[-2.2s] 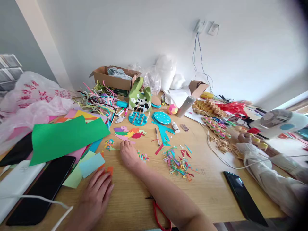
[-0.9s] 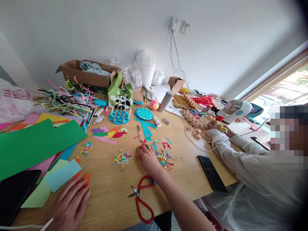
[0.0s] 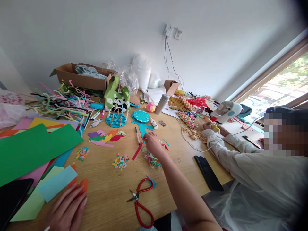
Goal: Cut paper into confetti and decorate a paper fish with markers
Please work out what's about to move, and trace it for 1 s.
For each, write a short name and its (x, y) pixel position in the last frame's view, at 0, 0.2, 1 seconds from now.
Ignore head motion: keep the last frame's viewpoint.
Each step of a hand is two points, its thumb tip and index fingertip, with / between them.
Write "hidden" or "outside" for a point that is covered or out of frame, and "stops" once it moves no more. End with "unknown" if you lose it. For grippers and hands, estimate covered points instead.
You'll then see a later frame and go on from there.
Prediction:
right hand: (145, 140)/(143, 140) (155, 145)/(155, 147) (141, 155)/(139, 154)

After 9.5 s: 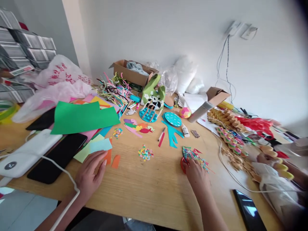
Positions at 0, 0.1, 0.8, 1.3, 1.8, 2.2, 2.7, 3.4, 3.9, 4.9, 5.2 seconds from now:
light blue paper piece: (101, 146) (101, 146) (100, 146) (104, 145) (99, 149) (99, 153) (96, 156) (101, 157) (102, 157) (102, 142) (105, 140)
light green paper piece: (83, 154) (83, 154) hidden hidden (89, 168) (89, 174) (91, 179) (91, 178) (89, 179) hidden hidden
rounded orange paper piece: (116, 161) (116, 161) (107, 163) (117, 160) (113, 160) (102, 166) (96, 170) hidden hidden hidden (98, 150)
orange paper rectangle: (108, 157) (108, 157) (108, 157) (108, 157) (108, 157) (98, 164) (96, 168) hidden hidden hidden hidden
left hand: (105, 162)/(110, 153) (101, 160)/(104, 150) (90, 152)/(88, 143) (94, 148)/(96, 139) (90, 150)/(92, 144) (86, 156)/(92, 147) (90, 161)/(92, 153) (91, 152)/(92, 149) (92, 144)/(95, 143) (88, 144)/(95, 137) (91, 147)/(96, 145)
right hand: (187, 163)/(188, 164) (186, 161)/(187, 163) (107, 164)/(105, 160) (117, 163)/(117, 160) (113, 161)/(112, 158) (105, 156)/(103, 148) (100, 176)/(97, 161) (91, 187)/(93, 167) (88, 192)/(93, 167) (88, 163)/(92, 147) (104, 149)/(108, 138)

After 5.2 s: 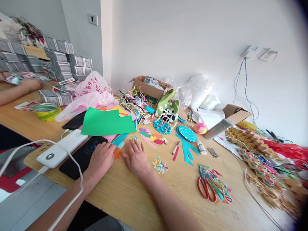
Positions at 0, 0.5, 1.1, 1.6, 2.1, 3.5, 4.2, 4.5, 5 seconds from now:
pink paper strip: (148, 142) (148, 142) (148, 142) (148, 142) (146, 140) (121, 155) (117, 158) stops
small pile of confetti: (134, 139) hidden hidden hidden (137, 149) stops
left hand: (111, 151)/(115, 149) (115, 154)/(121, 151) (115, 153)/(121, 150) (115, 153)/(121, 150) (115, 153)/(122, 152) (109, 146)/(108, 147) (112, 148)/(110, 151) (110, 145)/(109, 147) (112, 150)/(110, 152)
right hand: (122, 154)/(125, 143) (122, 146)/(126, 137) (121, 158)/(125, 146) (129, 148)/(133, 141) (151, 143)/(151, 142) (121, 151)/(123, 150) (118, 154)/(120, 153) (116, 154)/(118, 152) (115, 154)/(117, 153)

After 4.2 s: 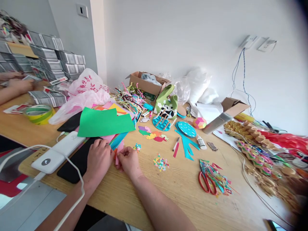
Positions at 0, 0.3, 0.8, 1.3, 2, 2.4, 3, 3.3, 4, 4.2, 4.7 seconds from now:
white pen with gray cap: (176, 144) (176, 144) (176, 144) (176, 144) (176, 144) (176, 144) (176, 144) (176, 144) (178, 137) (176, 142) (185, 159)
red paper strip: (176, 150) (176, 150) (176, 150) (176, 150) (176, 150) (176, 150) (176, 150) (176, 150) (175, 153) (178, 150) (195, 164)
pink paper strip: (117, 158) (115, 159) (115, 159) (115, 157) hidden hidden (107, 159) stops
left hand: (111, 149)/(109, 152) (109, 146)/(109, 148) (112, 151)/(110, 153) (109, 146)/(110, 149) (110, 146)/(109, 148) (130, 154)/(132, 148) (148, 146)/(149, 138) (149, 146)/(152, 140) (144, 145)/(148, 140) stops
right hand: (118, 154)/(120, 153) (116, 154)/(118, 153) (115, 154)/(117, 153) (117, 153)/(117, 151) (117, 153)/(114, 148) (169, 164)/(171, 152) (147, 165)/(159, 146) (150, 167)/(163, 146) (180, 144)/(179, 146) (181, 149)/(179, 150) (195, 174)/(190, 175)

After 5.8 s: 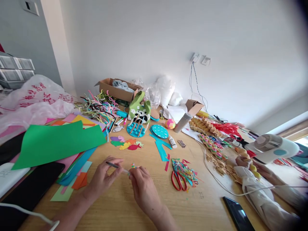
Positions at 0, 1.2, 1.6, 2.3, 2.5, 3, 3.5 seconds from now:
white pen with gray cap: (119, 168) (141, 149) (144, 145) (130, 141) (129, 144) (119, 140) (147, 162)
red paper fish: (133, 147) (132, 154) stops
left hand: (123, 167)/(125, 162) (115, 154)/(115, 152) (115, 157)/(115, 152) (113, 155)/(113, 152) (113, 154)/(113, 152) (111, 154)/(111, 151) (117, 158)/(115, 154)
right hand: (133, 175)/(129, 179) (138, 161)/(135, 154) (144, 155)/(139, 148) (130, 153)/(126, 147) (127, 155)/(125, 153) (119, 153)/(116, 148) (144, 172)/(147, 153)

